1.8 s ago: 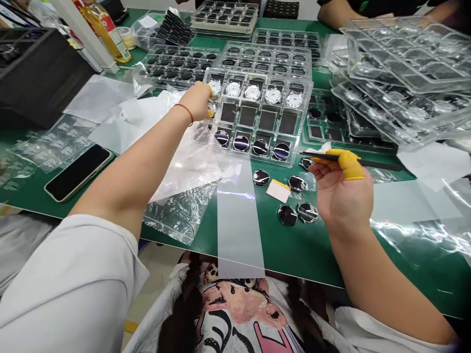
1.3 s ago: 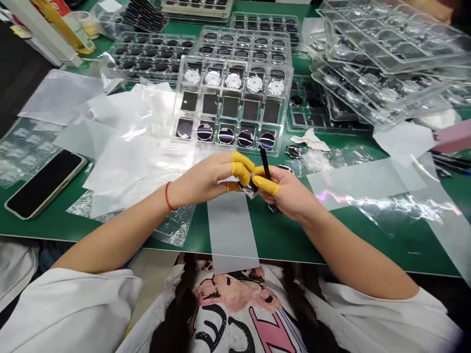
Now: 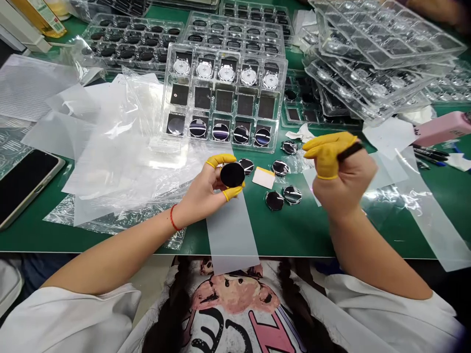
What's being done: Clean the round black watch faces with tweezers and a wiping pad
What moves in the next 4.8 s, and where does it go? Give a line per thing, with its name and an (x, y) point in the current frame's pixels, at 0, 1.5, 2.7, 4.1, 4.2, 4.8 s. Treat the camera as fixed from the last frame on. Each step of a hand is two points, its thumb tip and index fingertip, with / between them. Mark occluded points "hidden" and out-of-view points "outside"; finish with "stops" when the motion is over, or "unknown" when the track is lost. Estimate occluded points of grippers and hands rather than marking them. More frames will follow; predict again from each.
black tweezers: (347, 152) (234, 181) (228, 171) (269, 156) (267, 162) (264, 168)
round black watch face: (233, 175) (192, 163) (194, 166) (198, 177) (201, 183) (206, 183)
left hand: (238, 193)/(234, 166) (198, 173)/(207, 152) (204, 174)/(207, 155) (215, 184)/(217, 163) (222, 190)/(222, 165) (227, 193)/(221, 167)
right hand: (334, 138)/(316, 153) (212, 187)/(219, 186) (204, 177)/(215, 177) (249, 152)/(250, 164) (250, 155)/(250, 170) (250, 159)/(251, 178)

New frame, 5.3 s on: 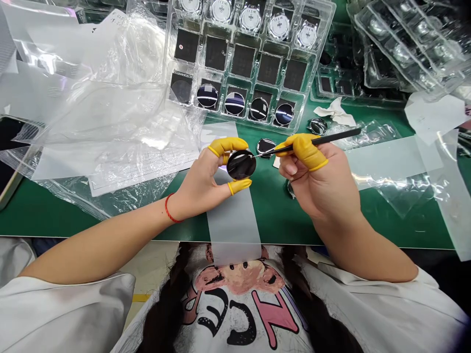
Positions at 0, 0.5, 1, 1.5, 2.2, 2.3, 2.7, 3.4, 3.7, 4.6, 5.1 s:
black tweezers: (309, 143) (311, 143) (310, 142) (309, 141) (417, 108) (417, 111) outside (318, 133) (295, 146) (273, 179) (392, 129)
round black watch face: (241, 164) (240, 163) (242, 166) (243, 168) (255, 178) (264, 183) stops
round black watch face: (191, 4) (191, 4) (191, 4) (191, 4) (191, 4) (191, 4) (193, 2) (275, 135) (260, 170) (251, 179) (250, 170)
left hand: (249, 180)/(246, 149) (247, 179)/(246, 148) (246, 182)/(247, 150) (245, 184)/(251, 152) (253, 194)/(261, 172) (260, 194)/(268, 167) (220, 16)/(201, 5) (274, 114)/(264, 105) (255, 187)/(265, 140) (262, 196)/(261, 160) (255, 189)/(250, 153)
right hand: (297, 126)/(282, 152) (296, 130)/(284, 154) (293, 132)/(285, 151) (288, 132)/(282, 152) (394, 93)/(361, 103) (407, 89)/(368, 101) outside/(468, 109) (294, 139)/(282, 138) (260, 160)/(263, 156) (256, 184)/(255, 185) (369, 137)/(375, 139)

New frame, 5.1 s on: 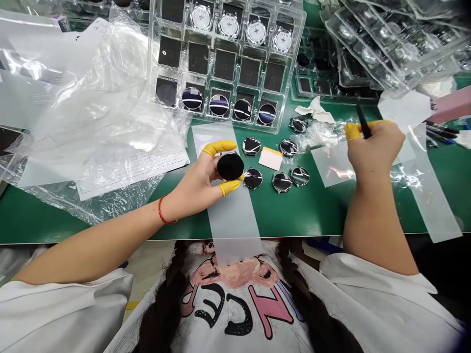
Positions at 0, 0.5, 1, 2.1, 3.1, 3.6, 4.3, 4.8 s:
black tweezers: (364, 125) (338, 97) (235, 182) (243, 187) (413, 94) (249, 118) (238, 114) (237, 115)
round black watch face: (230, 167) (238, 156) (229, 163) (231, 170) (209, 138) (196, 124) stops
crumpled white cloth: (313, 110) (320, 100) (226, 162) (230, 166) (367, 82) (346, 106) stops
left hand: (238, 185)/(232, 151) (239, 178)/(230, 149) (235, 184)/(233, 155) (241, 188)/(239, 157) (216, 155)/(207, 125) (205, 141)/(202, 113) stops
right hand: (346, 132)/(350, 134) (294, 111)/(287, 113) (233, 173)/(219, 170) (243, 170)/(227, 169) (391, 68)/(331, 90) (224, 123)/(230, 126) (221, 129)/(222, 131) (218, 129)/(221, 130)

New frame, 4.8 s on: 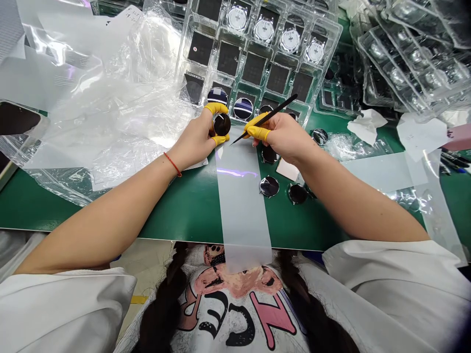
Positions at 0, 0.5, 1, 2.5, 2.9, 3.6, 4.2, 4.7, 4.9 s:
black tweezers: (264, 120) (379, 139) (338, 151) (444, 124) outside (427, 145) (366, 154) stops
round black watch face: (222, 124) (242, 145) (254, 166) (246, 179) (331, 163) (330, 169) stops
round black watch face: (269, 154) (269, 154) (269, 154) (269, 154) (269, 154) (269, 154) (259, 153) (246, 215) (248, 218)
white and yellow wiping pad: (288, 170) (288, 170) (288, 170) (288, 170) (288, 170) (288, 170) (289, 167) (289, 162) (283, 217)
left hand: (222, 142)/(225, 115) (247, 161)/(247, 131) (259, 183)/(264, 153) (243, 190)/(251, 171) (316, 176)/(332, 154) (256, 143)/(262, 129) (253, 167)/(269, 135) (241, 225)/(250, 203) (241, 225)/(247, 198)
right hand: (242, 132)/(245, 134) (336, 143)/(327, 139) (317, 146)/(301, 153) (433, 109)/(409, 110) outside unknown

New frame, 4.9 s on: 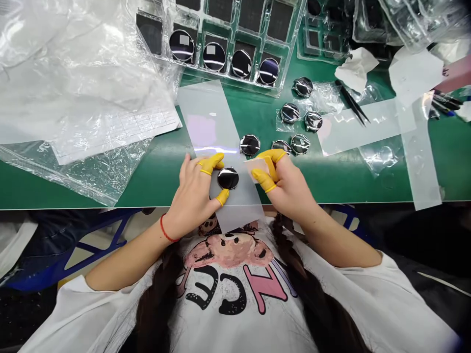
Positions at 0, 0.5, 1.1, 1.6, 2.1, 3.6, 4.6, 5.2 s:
round black watch face: (228, 178) (227, 182) (227, 188) (228, 188) (227, 187) (231, 183) (229, 182) (225, 186)
white and yellow wiping pad: (260, 169) (236, 184) (240, 183) (246, 170) (231, 162) (241, 197) (253, 176) (237, 169)
left hand: (223, 187)/(225, 157) (227, 190)/(228, 159) (223, 195)/(231, 164) (222, 195)/(231, 158) (223, 194)/(230, 149) (227, 191)/(231, 169) (226, 191)/(229, 169) (226, 193)/(230, 156)
right hand: (254, 168)/(257, 163) (230, 184)/(234, 186) (234, 182)/(239, 180) (241, 171)/(243, 168) (225, 167)/(229, 169) (244, 201)/(239, 197) (252, 174)/(256, 174) (234, 171)/(234, 171)

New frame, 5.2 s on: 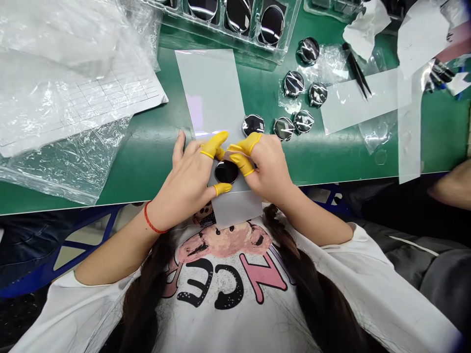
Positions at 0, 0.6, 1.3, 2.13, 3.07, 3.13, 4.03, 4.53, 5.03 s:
round black watch face: (253, 126) (253, 126) (253, 126) (253, 126) (253, 126) (253, 126) (226, 160) (222, 162) (223, 162)
round black watch face: (226, 172) (226, 172) (225, 172) (221, 153) outside outside outside hidden hidden
white and yellow wiping pad: (237, 152) (227, 151) (222, 153) (255, 171) (249, 172) (249, 174) (263, 155) (235, 160) (242, 162)
translucent film strip: (219, 137) (219, 136) (219, 137) (226, 152) (226, 152) (226, 152) (224, 145) (219, 143) (216, 142)
left hand: (225, 180)/(230, 137) (224, 180)/(230, 138) (231, 183)/(229, 138) (224, 163)/(222, 79) (245, 136)/(255, 80) (247, 143)/(258, 91) (222, 173)/(218, 122) (224, 174)/(218, 129) (225, 172)/(218, 132)
right hand: (235, 155)/(233, 155) (230, 150)/(229, 156) (225, 148)/(223, 150) (253, 169)/(249, 166) (248, 175)/(248, 181) (248, 176)/(248, 182) (257, 154)/(259, 156) (233, 157)/(236, 162) (241, 157)/(244, 159)

